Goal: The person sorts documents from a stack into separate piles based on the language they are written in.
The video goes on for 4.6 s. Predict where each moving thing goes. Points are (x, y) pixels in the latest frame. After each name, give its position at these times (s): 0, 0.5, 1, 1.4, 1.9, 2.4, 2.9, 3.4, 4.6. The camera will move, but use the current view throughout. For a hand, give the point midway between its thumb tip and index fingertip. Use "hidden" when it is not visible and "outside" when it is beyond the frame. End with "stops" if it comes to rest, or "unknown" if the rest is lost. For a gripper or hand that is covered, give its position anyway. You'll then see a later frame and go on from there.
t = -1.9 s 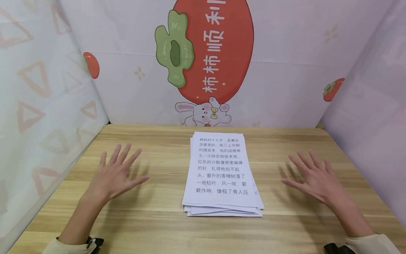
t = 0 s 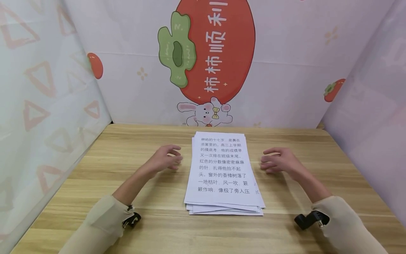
left hand: (181, 154) (185, 153) stops
right hand: (264, 156) (259, 155) (256, 155) (255, 155) (255, 155) (255, 155) (255, 154) (255, 155) (252, 157)

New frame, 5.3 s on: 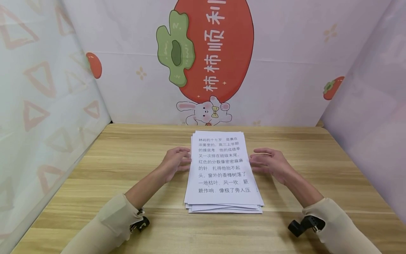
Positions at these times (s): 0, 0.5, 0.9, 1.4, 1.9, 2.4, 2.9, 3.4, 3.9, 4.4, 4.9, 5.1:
white sheet with Chinese text: (221, 164) (220, 165) (218, 166) (209, 163) (199, 160) (188, 158) (181, 156) (176, 158) (171, 156) (164, 157) (160, 161) (160, 162)
left hand: (189, 153) (187, 151) (189, 155) (182, 152) (171, 149) (161, 147) (154, 144) (149, 146) (142, 148) (136, 148) (132, 151) (131, 151)
right hand: (254, 154) (249, 154) (245, 156) (237, 153) (227, 150) (216, 150) (208, 151) (203, 152) (198, 151) (191, 155) stops

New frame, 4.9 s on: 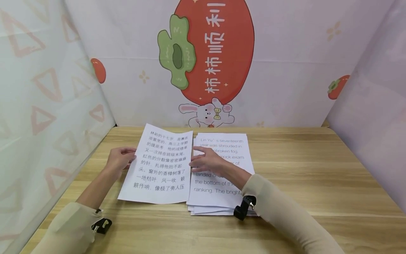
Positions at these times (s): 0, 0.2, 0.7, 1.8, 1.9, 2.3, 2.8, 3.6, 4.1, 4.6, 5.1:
left hand: (135, 153) (134, 154) (135, 153) (160, 154) (162, 153) (172, 151) (184, 152) (188, 155) (188, 154) (191, 154) (193, 157)
right hand: (192, 156) (192, 156) (191, 157) (219, 158) (223, 158) (232, 155) (252, 151) (254, 151) (253, 152) (252, 151) (248, 157)

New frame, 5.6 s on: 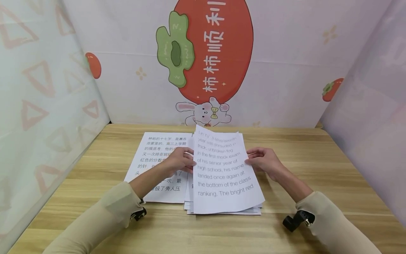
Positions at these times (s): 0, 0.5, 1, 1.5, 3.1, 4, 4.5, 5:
white sheet with English text: (222, 167) (223, 161) (230, 160) (239, 160) (261, 159) (278, 164) (282, 166) (281, 168)
left hand: (195, 160) (195, 156) (200, 155) (208, 155) (230, 150) (249, 150) (253, 150) (247, 148)
right hand: (246, 158) (251, 159) (258, 156) (268, 157) (290, 153) (306, 153) (311, 156) unknown

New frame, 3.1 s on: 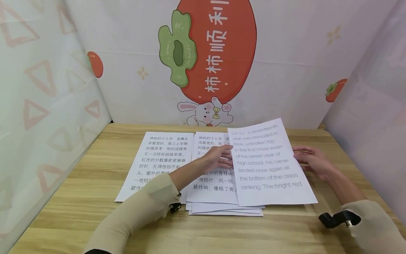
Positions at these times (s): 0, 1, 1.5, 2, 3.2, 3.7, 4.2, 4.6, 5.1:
white sheet with English text: (264, 159) (281, 165) (285, 167) stops
left hand: (233, 150) (251, 150) (256, 150) (250, 149) (219, 148) (208, 148) (198, 149) (191, 148) (191, 149)
right hand: (293, 153) (309, 154) (314, 157) unknown

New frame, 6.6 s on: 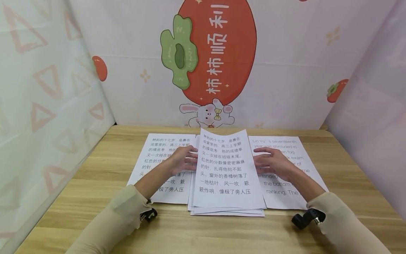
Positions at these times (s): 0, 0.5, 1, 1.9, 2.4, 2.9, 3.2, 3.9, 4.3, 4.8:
white sheet with Chinese text: (226, 167) (227, 168) (221, 161) (207, 157) (203, 158) (197, 158) (192, 156) (178, 157) (172, 157) (167, 158)
left hand: (196, 150) (200, 156) (193, 153) (179, 150) (175, 149) (168, 150) (163, 148) (149, 148) (143, 148) (138, 148)
right hand: (255, 156) (251, 157) (248, 154) (236, 152) (231, 153) (225, 152) (221, 151) (207, 151) (202, 152) (196, 155)

